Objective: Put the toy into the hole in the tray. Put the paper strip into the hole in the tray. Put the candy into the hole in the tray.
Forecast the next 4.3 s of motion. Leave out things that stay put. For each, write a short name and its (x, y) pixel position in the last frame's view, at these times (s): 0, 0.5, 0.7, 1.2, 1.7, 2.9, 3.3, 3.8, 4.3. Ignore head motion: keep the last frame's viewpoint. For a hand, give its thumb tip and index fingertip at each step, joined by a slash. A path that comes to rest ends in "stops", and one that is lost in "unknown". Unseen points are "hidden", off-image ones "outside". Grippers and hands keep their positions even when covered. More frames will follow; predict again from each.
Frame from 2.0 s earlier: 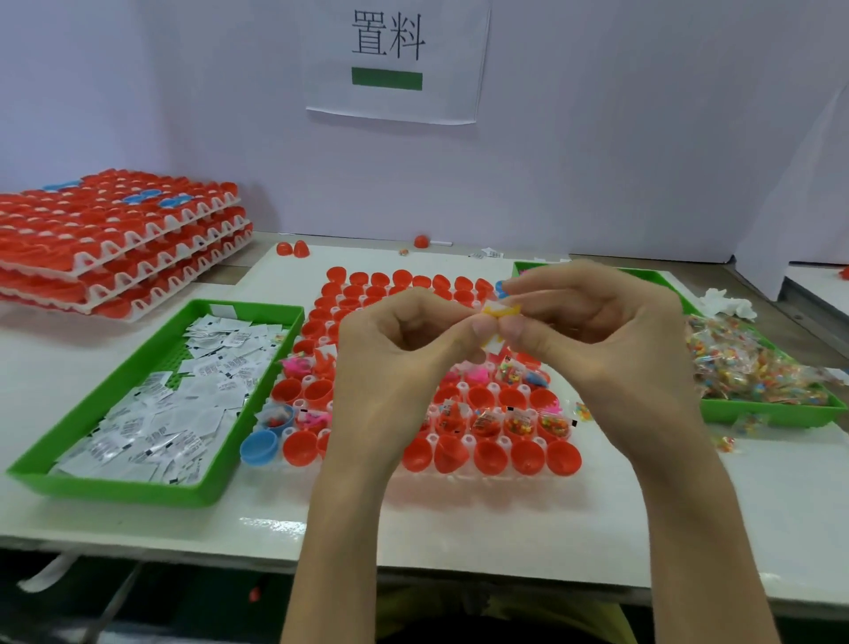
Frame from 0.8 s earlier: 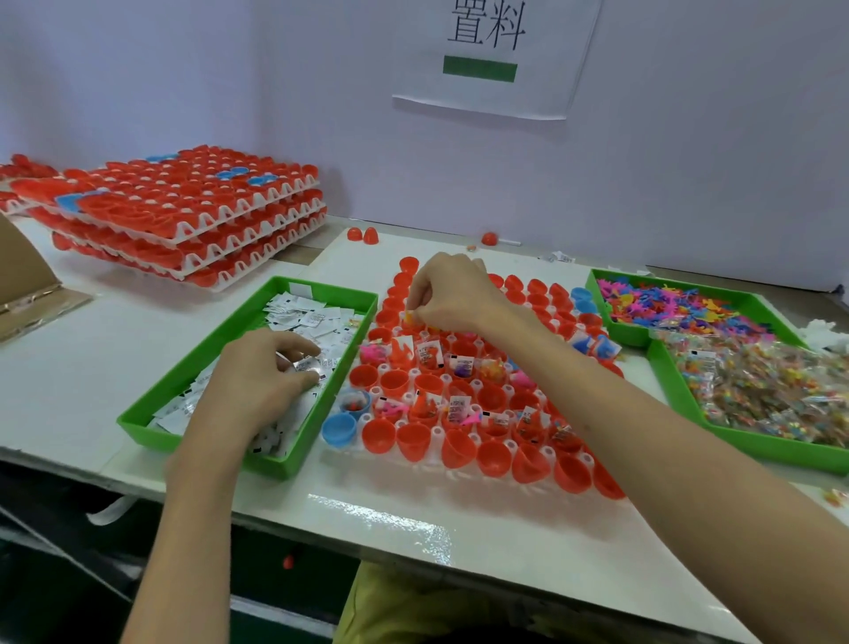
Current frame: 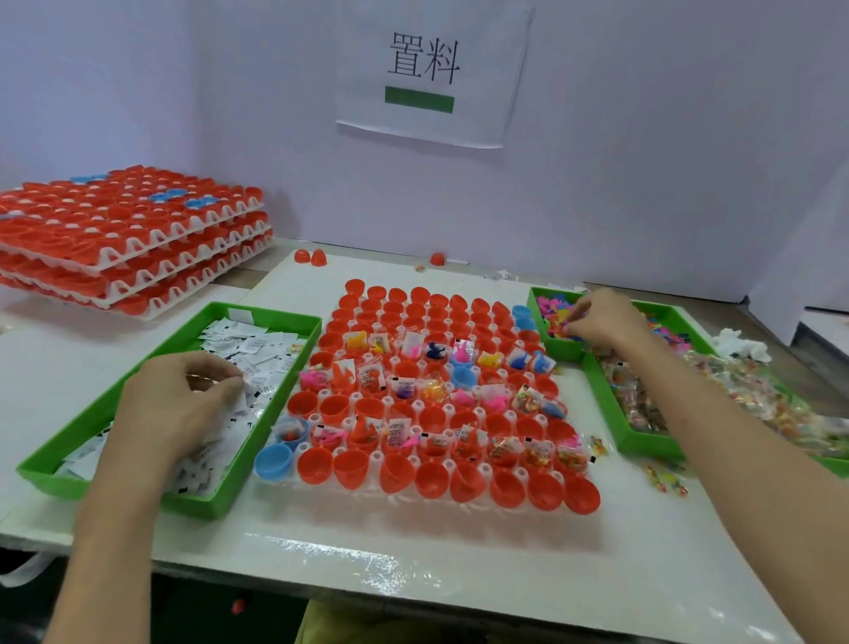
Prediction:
pink plastic toy: hidden (576, 288) (550, 264) (559, 332) (549, 335) (550, 345) (553, 349) (573, 350) (578, 356)
white paper strip: hidden (263, 324) (398, 295) (545, 321) (540, 324) (541, 341) (542, 345) (560, 343) (560, 345)
clear candy packet: hidden hidden hidden hidden hidden hidden (682, 396) (632, 345) (576, 370)
left hand: (243, 382)/(245, 381) (256, 310)/(248, 293) (399, 292)/(393, 272) (531, 323)/(542, 305) (546, 337)/(543, 313) (539, 342)/(538, 323) (539, 345)/(542, 327) (557, 350)/(562, 332) (567, 351)/(555, 334)
right hand: (563, 326)/(569, 325) (587, 278)/(580, 282) (559, 251)/(556, 250) (578, 311)/(574, 297) (559, 320)/(561, 305) (643, 399)/(644, 395) (695, 387)/(685, 380) (644, 341)/(645, 326) (592, 332)/(579, 318)

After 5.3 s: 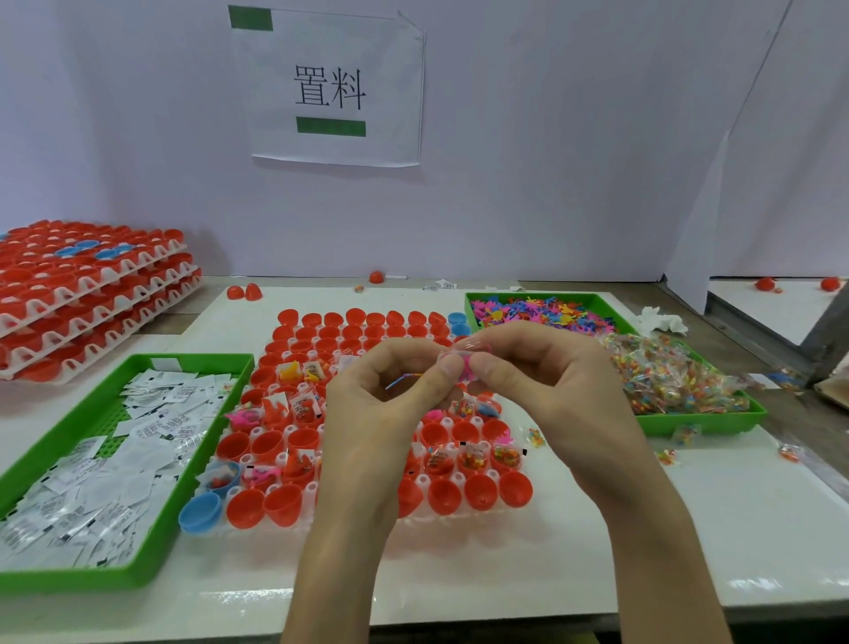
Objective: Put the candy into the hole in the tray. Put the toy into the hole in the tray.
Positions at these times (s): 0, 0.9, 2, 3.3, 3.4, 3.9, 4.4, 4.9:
pink plastic toy: (464, 367) (293, 323) hidden (259, 375) stops
white paper strip: (462, 357) (294, 330) hidden (262, 368) stops
yellow plastic toy: hidden hidden hidden (513, 298) (519, 295) (491, 279) (538, 320) (495, 353)
white paper strip: hidden hidden hidden (153, 419) (138, 413) (244, 329) (462, 336) (479, 341)
left hand: (460, 360)/(456, 353) (226, 366)/(217, 357) (172, 450)/(189, 430) (156, 427)/(164, 414) (140, 425)/(150, 397) (256, 325)/(226, 294) (464, 339)/(447, 315) (470, 349)/(490, 349)
right hand: (474, 358)/(459, 345) (286, 315)/(289, 310) (256, 369)/(246, 365) (521, 291)/(518, 296) (524, 284)/(526, 290) (504, 271)/(497, 261) (559, 312)/(550, 286) (497, 335)/(503, 314)

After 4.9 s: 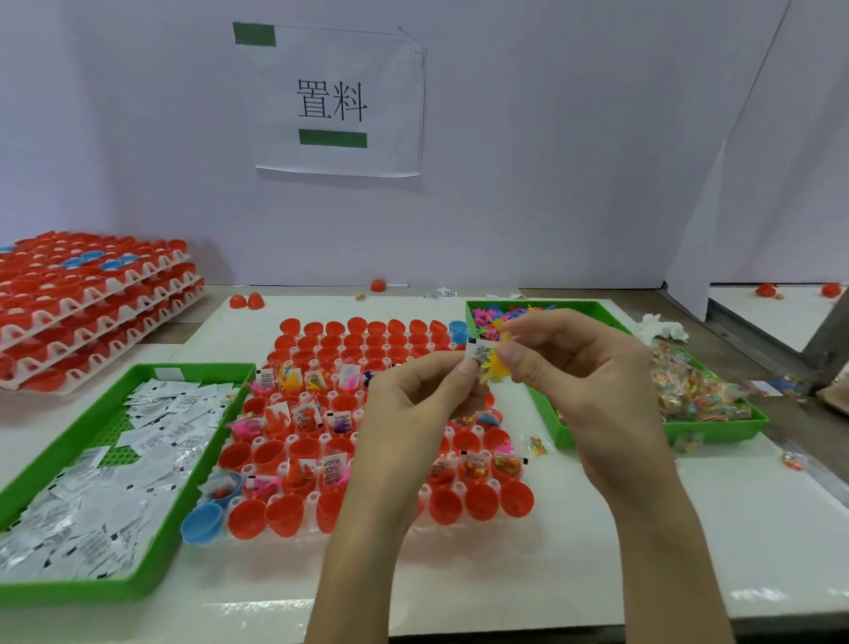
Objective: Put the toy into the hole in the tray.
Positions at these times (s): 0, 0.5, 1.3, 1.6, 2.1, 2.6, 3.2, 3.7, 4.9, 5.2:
yellow plastic toy: (495, 364) (496, 364) (487, 378) (496, 382) (485, 370) (487, 392) (436, 366) (295, 315) (273, 356) (272, 360)
white paper strip: (479, 352) (487, 370) (486, 371) (489, 375) (480, 360) (492, 391) (447, 356) (300, 303) hidden hidden
clear candy packet: hidden hidden (568, 408) (578, 362) (500, 372) (483, 408) hidden hidden hidden hidden
left hand: (470, 359)/(489, 359) (502, 370)/(512, 380) (488, 380)/(489, 376) (494, 387)/(494, 381) (484, 373)/(469, 352) (487, 395)/(479, 383) (438, 364)/(431, 347) (251, 327)/(258, 320) (223, 396)/(231, 387) (219, 396)/(228, 390)
right hand: (497, 346)/(502, 325) (503, 363)/(491, 343) (573, 396)/(572, 406) (596, 362)/(590, 359) (500, 352)/(499, 348) (499, 365)/(481, 373) (447, 366)/(450, 352) (297, 302)/(299, 300) (288, 338)/(273, 343) (283, 341)/(272, 348)

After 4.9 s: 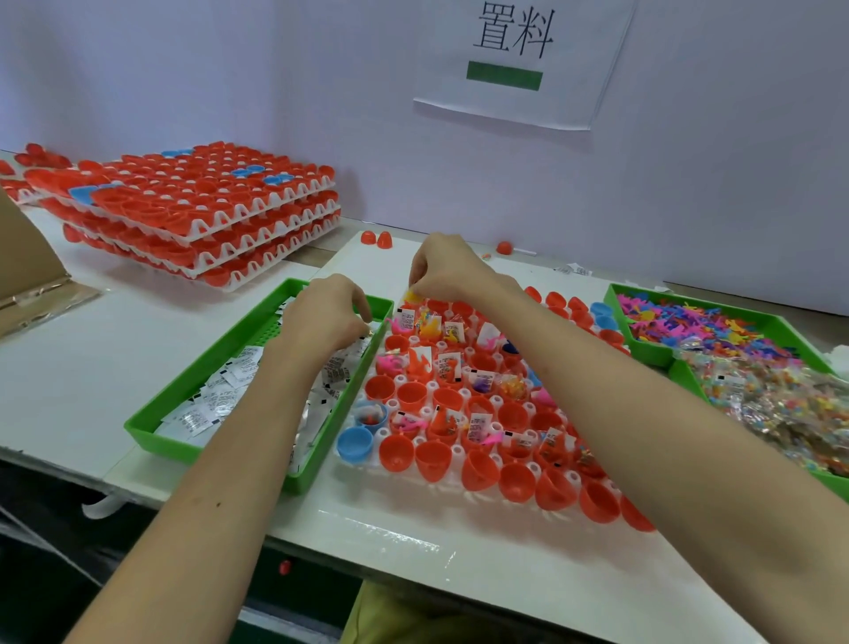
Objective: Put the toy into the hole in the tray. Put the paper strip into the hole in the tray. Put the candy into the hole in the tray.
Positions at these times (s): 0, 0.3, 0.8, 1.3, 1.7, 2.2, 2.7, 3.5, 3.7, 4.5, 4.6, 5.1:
pink plastic toy: hidden hidden hidden hidden hidden (692, 280) (664, 260) (673, 342) (663, 350) (641, 336) stops
clear candy packet: hidden hidden hidden hidden hidden hidden (576, 249) (634, 340) (650, 365) (631, 370) stops
white paper strip: hidden hidden hidden (727, 387) (727, 387) (727, 387) hidden hidden hidden (736, 402) (735, 397) (736, 391)
left hand: (363, 326)/(373, 319) (359, 325)/(371, 321) (362, 327)/(371, 322) (348, 301)/(359, 303) (357, 289)/(363, 290) (355, 287)/(361, 276) (559, 227)/(593, 221) (682, 355)/(687, 323) (654, 355)/(656, 319) (633, 337)/(638, 314) stops
right hand: (428, 283)/(411, 285) (422, 285)/(409, 290) (421, 278)/(411, 274) (675, 318)/(672, 322) (687, 319)/(697, 319) (691, 275)/(693, 265) (680, 253)/(679, 244) (672, 348)/(688, 332) (749, 348)/(745, 339) (759, 405)/(756, 400) (757, 395)/(756, 385) (759, 382)/(770, 387)

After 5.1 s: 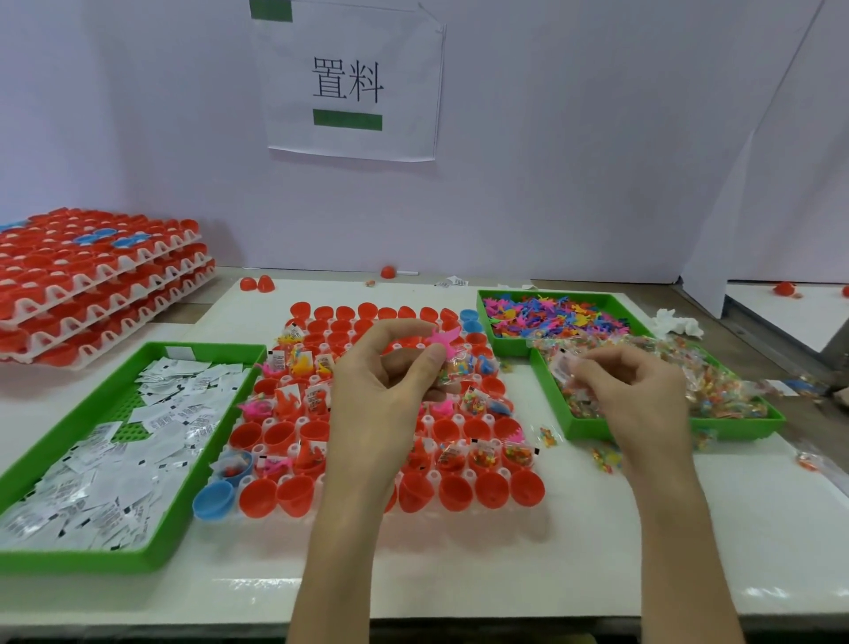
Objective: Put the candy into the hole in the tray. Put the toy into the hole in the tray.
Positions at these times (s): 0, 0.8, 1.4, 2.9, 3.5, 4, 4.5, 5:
pink plastic toy: (444, 341) (474, 352) (467, 353) (518, 316) (476, 330) (473, 332) stops
clear candy packet: (442, 370) (476, 368) (480, 356) (525, 324) hidden hidden hidden hidden
white paper strip: (564, 367) (493, 354) (478, 347) (525, 308) hidden hidden hidden hidden
left hand: (440, 345)/(438, 327) (476, 353)/(476, 351) (482, 357)/(470, 357) (395, 336)/(402, 323) (335, 330)/(339, 314) (325, 331)/(325, 318) (305, 322)/(317, 319) (242, 375)/(239, 373)
right hand: (566, 357)/(572, 359) (499, 342)/(504, 346) (482, 336)/(479, 337) (523, 308)/(525, 307) (473, 318)/(471, 319) (475, 321)/(470, 323) (470, 333)/(472, 328) (541, 319)/(541, 318)

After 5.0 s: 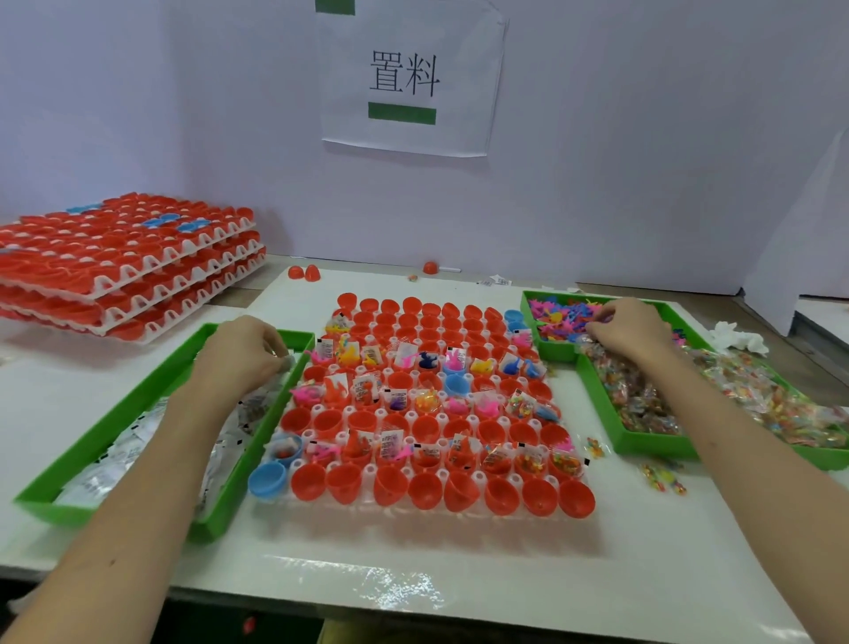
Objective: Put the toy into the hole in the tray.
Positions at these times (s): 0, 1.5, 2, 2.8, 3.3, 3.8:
blue plastic toy: (584, 313) (550, 330) (559, 357) (553, 362) (592, 354) (580, 362)
white paper strip: hidden (554, 321) (564, 351) (559, 355) (589, 340) (578, 350)
clear candy packet: hidden hidden hidden (674, 373) (634, 331) (605, 350)
left hand: (292, 360)/(289, 359) (549, 332)/(555, 307) (558, 353)/(559, 342) (552, 356)/(558, 346) (590, 353)/(591, 324) (581, 358)/(558, 342)
right hand: (591, 324)/(590, 323) (669, 317)/(675, 307) (631, 402)/(632, 400) (676, 374)/(686, 363) (654, 314)/(695, 295) (614, 318)/(608, 304)

